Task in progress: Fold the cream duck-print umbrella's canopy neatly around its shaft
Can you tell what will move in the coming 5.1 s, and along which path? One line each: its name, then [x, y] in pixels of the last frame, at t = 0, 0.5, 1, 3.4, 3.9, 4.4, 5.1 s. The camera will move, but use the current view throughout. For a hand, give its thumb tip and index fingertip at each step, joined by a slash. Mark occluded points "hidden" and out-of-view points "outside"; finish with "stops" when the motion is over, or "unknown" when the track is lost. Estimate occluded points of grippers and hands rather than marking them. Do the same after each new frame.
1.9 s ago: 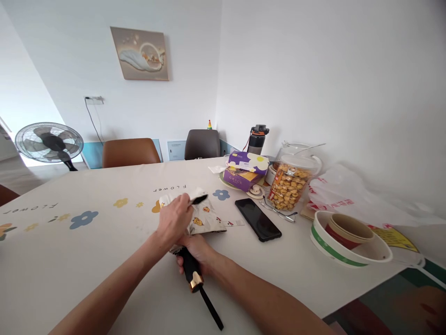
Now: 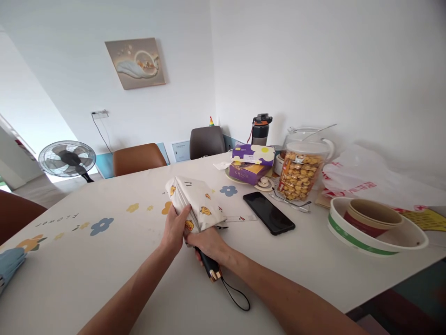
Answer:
cream duck-print folding umbrella: [194, 219] [181, 216] [194, 226] [186, 220] [185, 218] [187, 211] [211, 200]
left hand: [190, 204]/[189, 201] [179, 203]/[184, 199] [192, 211]/[201, 215] [187, 212]/[192, 210] [188, 214]/[191, 220] unknown
right hand: [189, 241]/[190, 240] [180, 238]/[181, 231] [179, 242]/[179, 232] [169, 190]/[172, 193] [182, 226]/[185, 241] [190, 216]/[192, 227] [211, 206]/[215, 215]

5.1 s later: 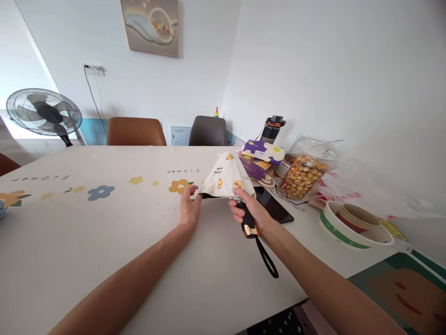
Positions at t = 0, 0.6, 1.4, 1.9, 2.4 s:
cream duck-print folding umbrella: [231, 184] [237, 182] [234, 212] [233, 217] [235, 202]
left hand: [202, 195]/[200, 189] [202, 199]/[209, 193] [203, 181]/[201, 182] [194, 195]/[195, 192] [234, 195]/[224, 182]
right hand: [233, 189]/[235, 198] [234, 193]/[239, 198] [248, 226]/[256, 236] [252, 233]/[261, 242] [230, 228]/[237, 233]

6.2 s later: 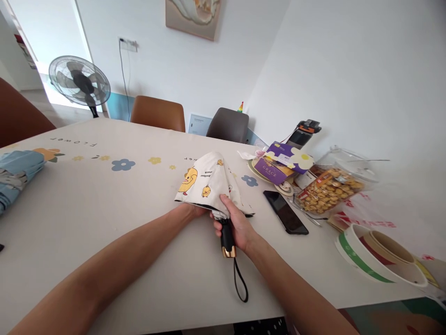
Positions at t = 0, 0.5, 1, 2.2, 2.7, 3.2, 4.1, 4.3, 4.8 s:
cream duck-print folding umbrella: [217, 191] [219, 192] [224, 194] [223, 194] [221, 194] [225, 201] [231, 197] stops
left hand: [202, 175]/[207, 188] [199, 172]/[216, 184] [198, 166]/[197, 174] unknown
right hand: [221, 194]/[214, 206] [222, 205]/[222, 208] [222, 204]/[223, 212] [225, 205]/[218, 221] [223, 201]/[221, 216] [223, 204]/[223, 212] [220, 205]/[220, 212] [220, 206]/[220, 211] [229, 198]/[225, 208]

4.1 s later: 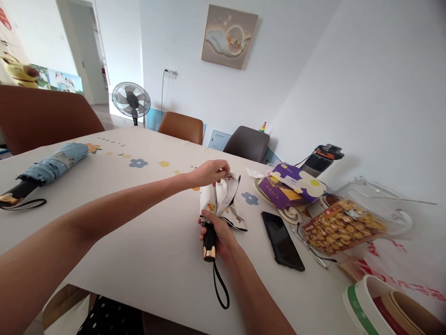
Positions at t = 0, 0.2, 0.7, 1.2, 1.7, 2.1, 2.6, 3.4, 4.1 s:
cream duck-print folding umbrella: [214, 204] [213, 204] [213, 203] [206, 203] [203, 203] [205, 201] [201, 204] [199, 203] [207, 201]
left hand: [225, 173]/[227, 176] [219, 179]/[225, 180] [185, 180]/[189, 181] [168, 201]/[174, 205] [160, 198]/[165, 203] [163, 182]/[168, 184] [189, 167]/[182, 177] [184, 186]/[179, 191] [213, 196]/[202, 177]
right hand: [202, 209]/[202, 217] [202, 210]/[203, 216] [211, 204]/[207, 214] [202, 215]/[206, 221] [198, 221]/[205, 222] [201, 219]/[208, 218] [197, 222]/[202, 221] [203, 205]/[200, 222] [196, 217]/[200, 216]

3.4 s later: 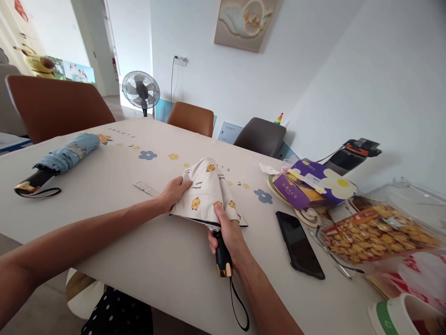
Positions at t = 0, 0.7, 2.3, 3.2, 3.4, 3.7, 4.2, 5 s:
cream duck-print folding umbrella: [210, 200] [219, 199] [219, 206] [220, 202] [219, 202] [218, 196] [219, 199] [215, 203]
left hand: [194, 181]/[189, 186] [227, 194]/[214, 172] [253, 221]/[260, 219] [199, 184]/[206, 187] [190, 186]/[195, 189] [182, 188]/[190, 194] [179, 190]/[187, 195] [219, 175]/[213, 172]
right hand: [215, 203]/[211, 221] [207, 215]/[212, 214] [212, 214]/[211, 219] [213, 210]/[214, 216] [222, 202]/[214, 214] [221, 201]/[218, 215] [216, 207]/[221, 211] [208, 210]/[215, 215]

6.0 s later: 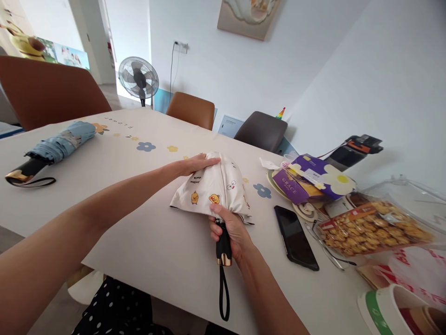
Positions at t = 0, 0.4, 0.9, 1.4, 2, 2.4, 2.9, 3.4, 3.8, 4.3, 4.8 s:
cream duck-print folding umbrella: [217, 193] [218, 189] [222, 190] [223, 190] [221, 190] [226, 198] [226, 196] [227, 201] [226, 201] [229, 201] [222, 194]
left hand: [220, 161]/[219, 166] [198, 169]/[201, 164] [205, 177]/[208, 173] [227, 165]/[224, 167] [219, 158]/[224, 165] [230, 182]/[225, 188] [229, 183]/[227, 191] [234, 180]/[241, 177] [244, 206]/[250, 209] [230, 170]/[238, 168] [187, 184]/[190, 183]
right hand: [213, 204]/[214, 210] [216, 201]/[216, 208] [223, 195]/[217, 204] [221, 198]/[215, 218] [214, 199]/[205, 210] [219, 196]/[213, 207] [216, 201]/[212, 204] [213, 203]/[213, 206] [213, 204]/[215, 209] [213, 205]/[214, 207] [216, 201]/[217, 205]

